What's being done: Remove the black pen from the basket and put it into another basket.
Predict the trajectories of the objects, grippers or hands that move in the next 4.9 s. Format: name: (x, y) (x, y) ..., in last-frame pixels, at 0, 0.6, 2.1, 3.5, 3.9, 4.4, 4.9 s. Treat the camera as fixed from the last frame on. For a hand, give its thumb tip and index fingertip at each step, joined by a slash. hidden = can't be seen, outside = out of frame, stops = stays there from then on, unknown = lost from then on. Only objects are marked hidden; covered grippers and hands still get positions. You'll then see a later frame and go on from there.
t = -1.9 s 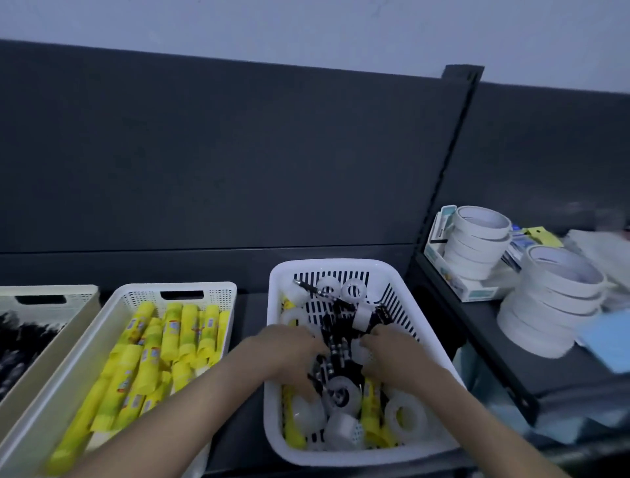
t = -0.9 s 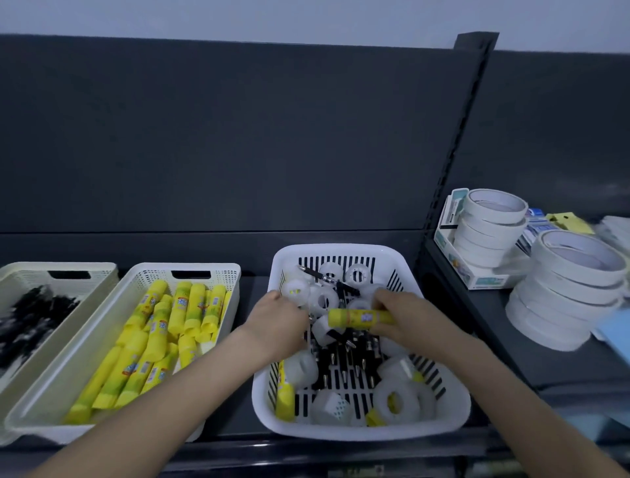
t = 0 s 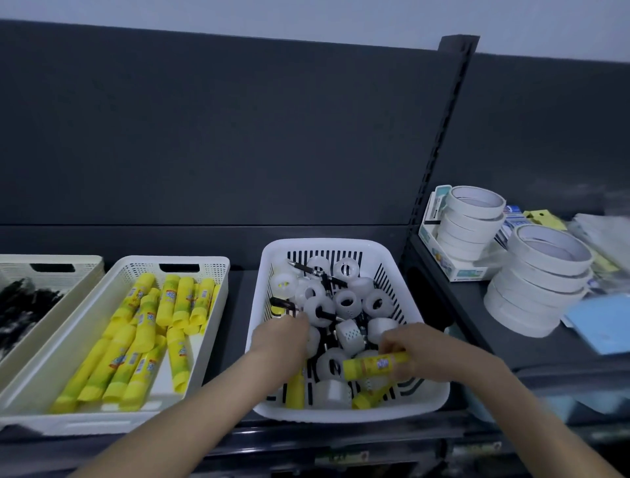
yellow glue sticks: (377, 366) (367, 367) (349, 268) (342, 273) (342, 279) (186, 314) (165, 354)
yellow glue sticks: (295, 386) (291, 369) (300, 274) (297, 302) (298, 284) (94, 323) (98, 367)
left hand: (293, 339)/(295, 323) (293, 351)/(303, 302) (310, 265)/(302, 271) (302, 294)/(299, 294) (307, 286)/(303, 287) (120, 327)/(116, 319) (145, 294)/(149, 275)
right hand: (387, 370)/(384, 360) (383, 362)/(379, 351) (348, 267)/(358, 273) (330, 272)/(343, 278) (330, 279)/(333, 287) (165, 328)/(170, 297) (180, 317)/(169, 312)

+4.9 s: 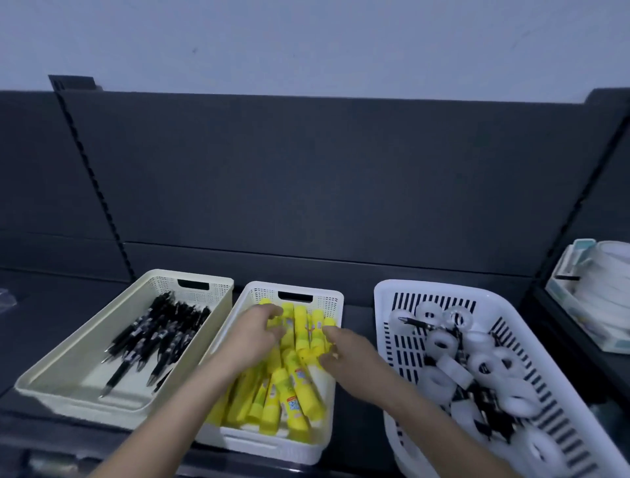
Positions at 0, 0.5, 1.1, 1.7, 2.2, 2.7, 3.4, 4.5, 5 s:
bunch of black pens: hidden hidden hidden hidden hidden (452, 366) (448, 372) (105, 290) (128, 334)
bunch of black pens: hidden hidden hidden hidden hidden (483, 358) (516, 324) (184, 302) (177, 332)
left hand: (282, 322)/(281, 304) (418, 341)/(422, 328) (421, 355)/(427, 344) (423, 324)/(420, 316) (414, 311)/(414, 303) (454, 360)/(445, 361) (455, 364)/(459, 366) (125, 278)/(121, 266) (144, 311)/(151, 292)
right hand: (319, 350)/(307, 344) (503, 368)/(500, 370) (490, 396)/(477, 371) (493, 350)/(508, 357) (471, 373)/(495, 369) (481, 373)/(502, 365) (504, 307)/(514, 311) (171, 277)/(182, 277) (186, 299)/(176, 296)

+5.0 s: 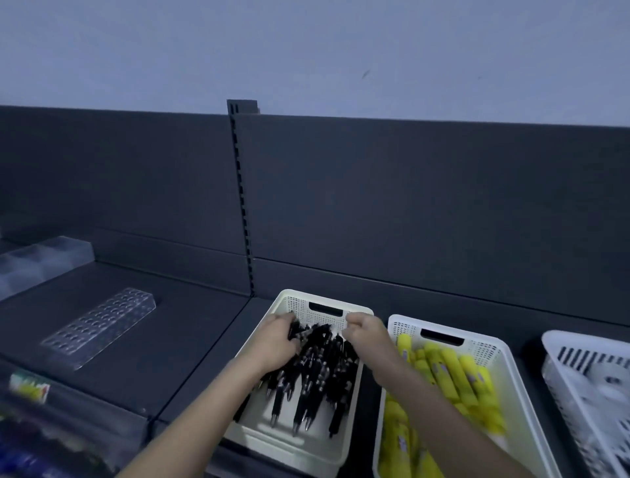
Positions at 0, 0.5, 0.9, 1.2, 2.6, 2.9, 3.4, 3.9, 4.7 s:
bunch of black pens: hidden hidden hidden outside outside outside outside (533, 373) (277, 360)
bunch of black pens: hidden outside outside outside outside outside outside outside (334, 374)
left hand: (298, 338)/(296, 317) (434, 366)/(433, 335) outside outside outside outside outside (515, 349)/(521, 353) (291, 350)/(286, 339)
right hand: (346, 333)/(341, 330) (503, 377)/(505, 351) outside outside outside outside outside outside (330, 361)/(331, 344)

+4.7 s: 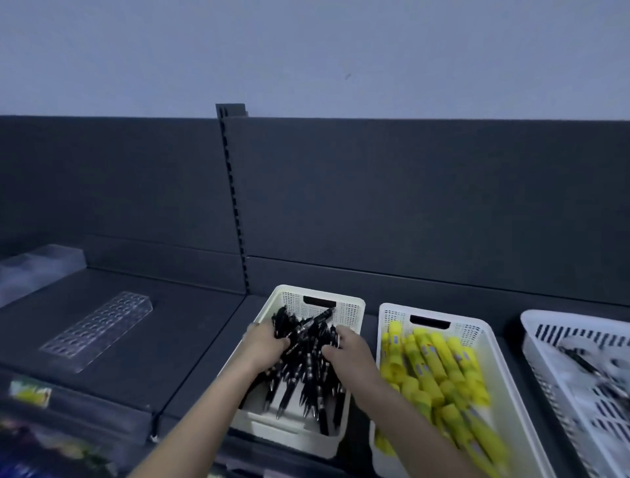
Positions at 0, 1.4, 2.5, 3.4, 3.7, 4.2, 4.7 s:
few black pens: hidden outside outside (286, 339) (277, 331) hidden hidden
black pen: hidden outside outside (404, 365) (328, 357) hidden hidden
left hand: (289, 340)/(283, 331) (624, 384)/(618, 373) outside (299, 358)/(293, 343) (276, 352)/(280, 338) (376, 344)/(375, 318) (611, 404)/(613, 374)
right hand: (325, 347)/(326, 332) outside outside (403, 370)/(400, 339) (329, 357)/(329, 323) (461, 367)/(448, 345) outside

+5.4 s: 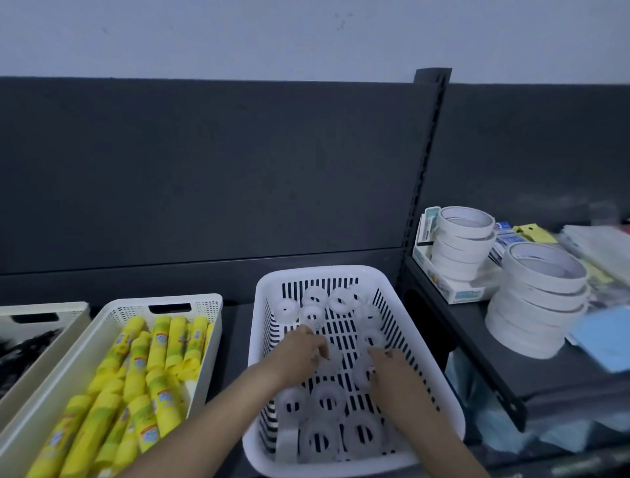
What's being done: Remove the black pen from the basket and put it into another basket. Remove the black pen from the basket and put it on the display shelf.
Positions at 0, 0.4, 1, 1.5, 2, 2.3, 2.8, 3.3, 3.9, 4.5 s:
cream plastic basket: (28, 355) (28, 355) (28, 355) (28, 355) (28, 355) outside outside outside outside outside
left hand: (315, 355)/(327, 353) (305, 349)/(317, 325) (164, 360)/(181, 330) outside outside outside outside outside outside outside
right hand: (374, 368)/(364, 342) (371, 364)/(360, 357) (253, 361)/(249, 336) (56, 433)/(70, 413) outside outside outside outside outside outside

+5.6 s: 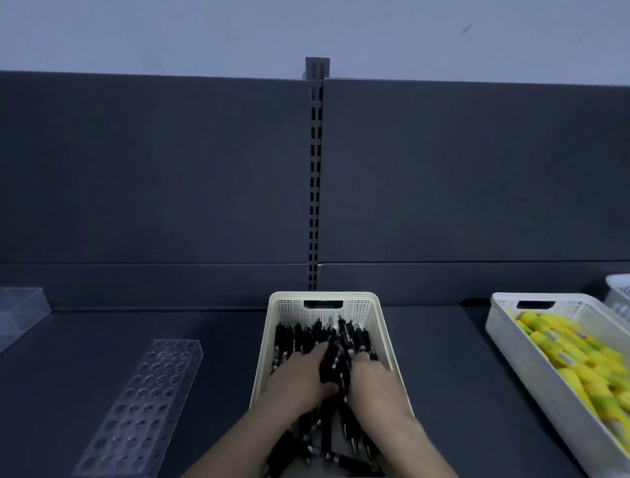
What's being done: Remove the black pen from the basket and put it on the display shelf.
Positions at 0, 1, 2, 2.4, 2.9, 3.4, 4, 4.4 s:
bunch of black pens: (330, 370) (307, 350) (306, 365) (263, 340) (126, 342) (44, 375) (60, 376) (64, 376)
black pen: hidden (350, 350) (351, 346) (320, 322) (159, 330) (156, 301) (152, 327) (149, 326)
left hand: (335, 382)/(329, 338) (321, 347)/(320, 342) (310, 361)/(313, 371) (292, 320)/(293, 331) (162, 340)/(154, 343) (69, 348)/(77, 352) (80, 357)/(93, 356) (86, 363)/(95, 357)
right hand: (370, 377)/(361, 361) (352, 364)/(355, 360) (346, 367)/(345, 353) (313, 328)/(306, 346) (161, 322)/(160, 329) (160, 299)/(150, 300) (151, 322)/(156, 322) (146, 324)/(152, 309)

